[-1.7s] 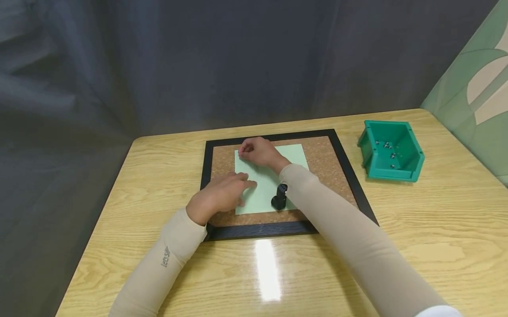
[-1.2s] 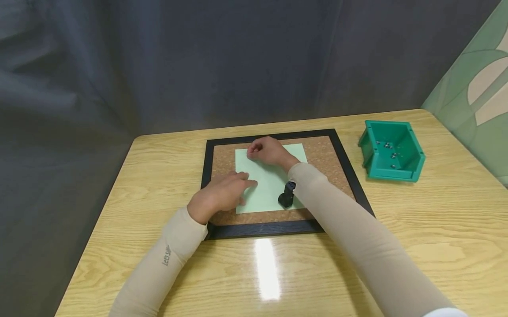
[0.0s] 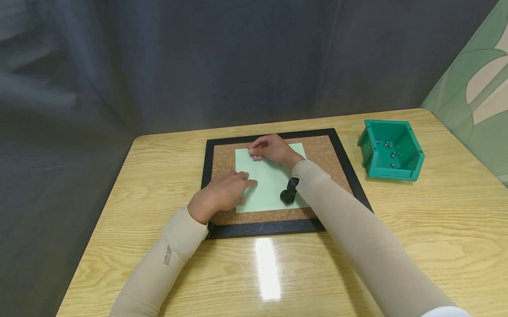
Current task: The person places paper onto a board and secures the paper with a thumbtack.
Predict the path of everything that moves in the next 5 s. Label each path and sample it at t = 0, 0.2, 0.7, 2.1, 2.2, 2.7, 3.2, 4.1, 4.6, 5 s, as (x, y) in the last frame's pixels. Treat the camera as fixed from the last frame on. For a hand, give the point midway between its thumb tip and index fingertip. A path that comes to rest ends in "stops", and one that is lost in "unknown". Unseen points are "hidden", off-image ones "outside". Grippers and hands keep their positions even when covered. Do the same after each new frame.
small metal thumbtack: (249, 151) (250, 150) (248, 150) (238, 153) stops
right hand: (255, 151) (256, 150) (254, 151) (244, 153) stops

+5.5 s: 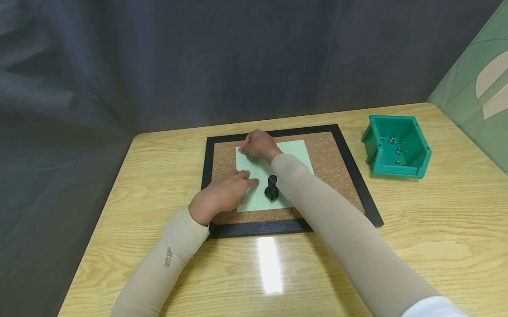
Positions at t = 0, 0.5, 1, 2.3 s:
right hand: (248, 151) (249, 150) (252, 156) (298, 209)

